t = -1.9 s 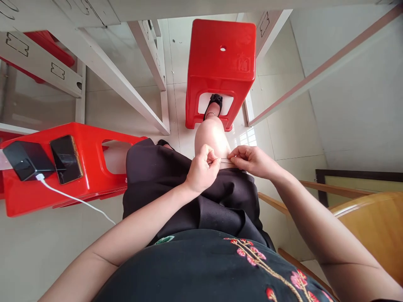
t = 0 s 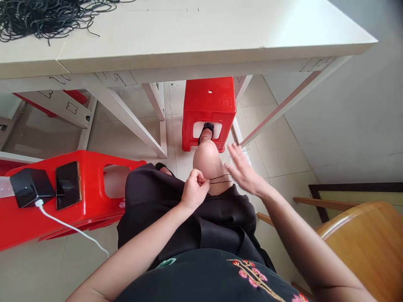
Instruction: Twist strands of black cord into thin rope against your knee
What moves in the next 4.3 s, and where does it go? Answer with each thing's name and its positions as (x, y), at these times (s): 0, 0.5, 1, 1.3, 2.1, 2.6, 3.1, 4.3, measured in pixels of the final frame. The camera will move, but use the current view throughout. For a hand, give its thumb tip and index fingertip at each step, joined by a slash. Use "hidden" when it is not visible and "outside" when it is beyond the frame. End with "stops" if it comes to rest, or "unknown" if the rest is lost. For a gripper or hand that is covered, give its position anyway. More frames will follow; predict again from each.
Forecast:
black cord strands being twisted: (218, 179) (215, 179) (221, 183) (223, 185) (221, 185) (207, 188) (201, 178) (200, 189)
left hand: (209, 181)/(202, 181) (210, 180)/(203, 180) (212, 183)/(205, 185) (215, 186)/(207, 187) (212, 189)/(204, 191) (215, 189)/(205, 193) (203, 179)/(193, 179) (208, 188)/(195, 187)
right hand: (235, 161)/(236, 144) (223, 179)/(217, 174) (225, 185)/(221, 173) (229, 179)/(229, 181) (235, 177)/(232, 178) (212, 175)/(215, 152) (199, 152)/(205, 133) (196, 197)/(194, 168)

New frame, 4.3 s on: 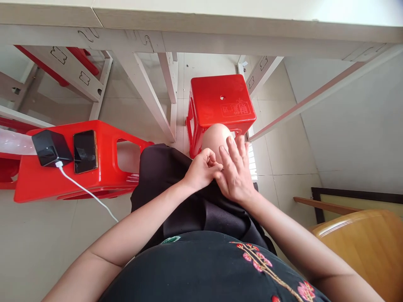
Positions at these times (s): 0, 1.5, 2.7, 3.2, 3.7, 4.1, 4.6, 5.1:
black cord strands being twisted: (218, 167) (209, 152) (210, 141) (210, 139) (208, 138) (206, 139) (208, 139) (209, 137)
left hand: (224, 168)/(212, 165) (215, 153)/(202, 149) (207, 140)/(197, 136) (207, 139)/(199, 135) (205, 138)/(201, 135) (195, 139)/(198, 134) (202, 144)/(200, 136) (202, 136)/(199, 132)
right hand: (214, 173)/(215, 145) (207, 129)/(215, 112) (199, 112)/(210, 115) (199, 109)/(210, 121) (202, 107)/(211, 121) (202, 107)/(211, 121) (204, 105)/(213, 121) (205, 103)/(213, 119)

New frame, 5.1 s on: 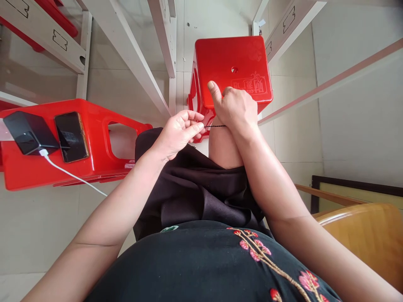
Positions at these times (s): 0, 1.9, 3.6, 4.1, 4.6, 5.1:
black cord strands being twisted: (213, 127) (227, 125) (233, 116) (247, 121) (244, 127) (242, 123)
left hand: (206, 126)/(202, 121) (226, 129)/(225, 134) (245, 123)/(234, 128) (226, 122)/(216, 127) (247, 132)/(238, 137) (233, 115)/(223, 121)
right hand: (212, 81)/(219, 102) (228, 82)/(244, 45) (239, 108)/(232, 124) (303, 120)/(310, 126) (247, 143)/(249, 126) (249, 140)/(238, 138)

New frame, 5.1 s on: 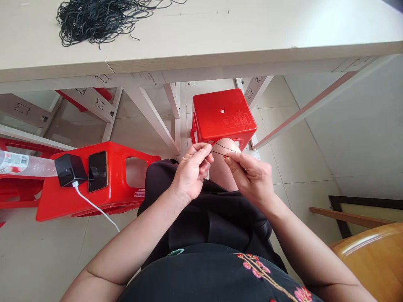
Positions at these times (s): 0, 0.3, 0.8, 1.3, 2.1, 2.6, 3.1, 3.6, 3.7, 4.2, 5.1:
black cord strands being twisted: (221, 150) (218, 155) (216, 147) (210, 146) (213, 154) (219, 152) (216, 155) (222, 165) (227, 166) (233, 169) (225, 163)
left hand: (214, 146)/(209, 150) (205, 142)/(200, 146) (204, 138)/(200, 142) (196, 133)/(191, 136) (194, 125)/(188, 133) (198, 127)/(194, 137) (196, 129)/(192, 137) (210, 135)/(206, 144) (215, 141)/(209, 150) (227, 167)/(214, 158) (217, 166)/(215, 152)
right hand: (228, 161)/(220, 160) (228, 172)/(221, 170) (218, 188)/(209, 188) (211, 194)/(203, 190) (240, 174)/(233, 173) (243, 171)/(238, 169) (242, 173)/(236, 171) (242, 177)/(235, 176) (247, 175)/(241, 175) (251, 176)/(246, 178) (232, 162)/(237, 166)

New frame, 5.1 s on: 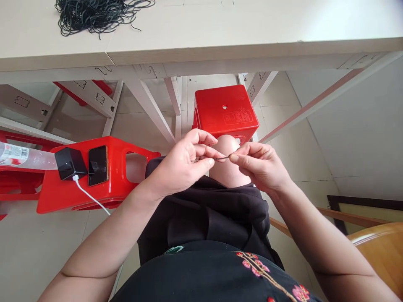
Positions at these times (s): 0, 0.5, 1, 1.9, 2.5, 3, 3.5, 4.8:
black cord strands being twisted: (225, 158) (218, 134) (164, 3) outside (159, 2) (159, 2) outside (240, 131)
left hand: (216, 161)/(214, 147) (207, 138)/(206, 140) (152, 3)/(155, 19) (152, 12)/(147, 5) (152, 14)/(145, 1) (152, 12)/(145, 3) (149, 8)/(146, 7) (242, 136)/(237, 136)
right hand: (231, 157)/(236, 162) (228, 137)/(233, 144) outside/(180, 18) (170, 4)/outside (172, 10)/outside (171, 8)/outside outside (255, 145)/(261, 153)

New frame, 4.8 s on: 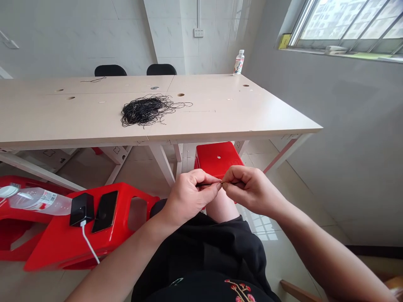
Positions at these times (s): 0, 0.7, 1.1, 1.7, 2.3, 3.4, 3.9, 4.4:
black cord strands being twisted: (221, 183) (224, 180) (252, 204) (226, 197) (222, 191) (242, 207) (220, 206) (237, 212)
left hand: (221, 185)/(221, 185) (215, 177)/(214, 183) (215, 193)/(214, 199) (224, 196)/(224, 202) (221, 190)/(219, 194) (217, 189)/(216, 193) (218, 201)/(218, 206) (223, 206)/(224, 210)
right hand: (228, 189)/(230, 193) (237, 183)/(243, 187) (302, 205)/(312, 211) (231, 194)/(230, 199) (223, 196)/(222, 198) (307, 224)/(308, 229) (222, 208)/(220, 210) (290, 197)/(291, 193)

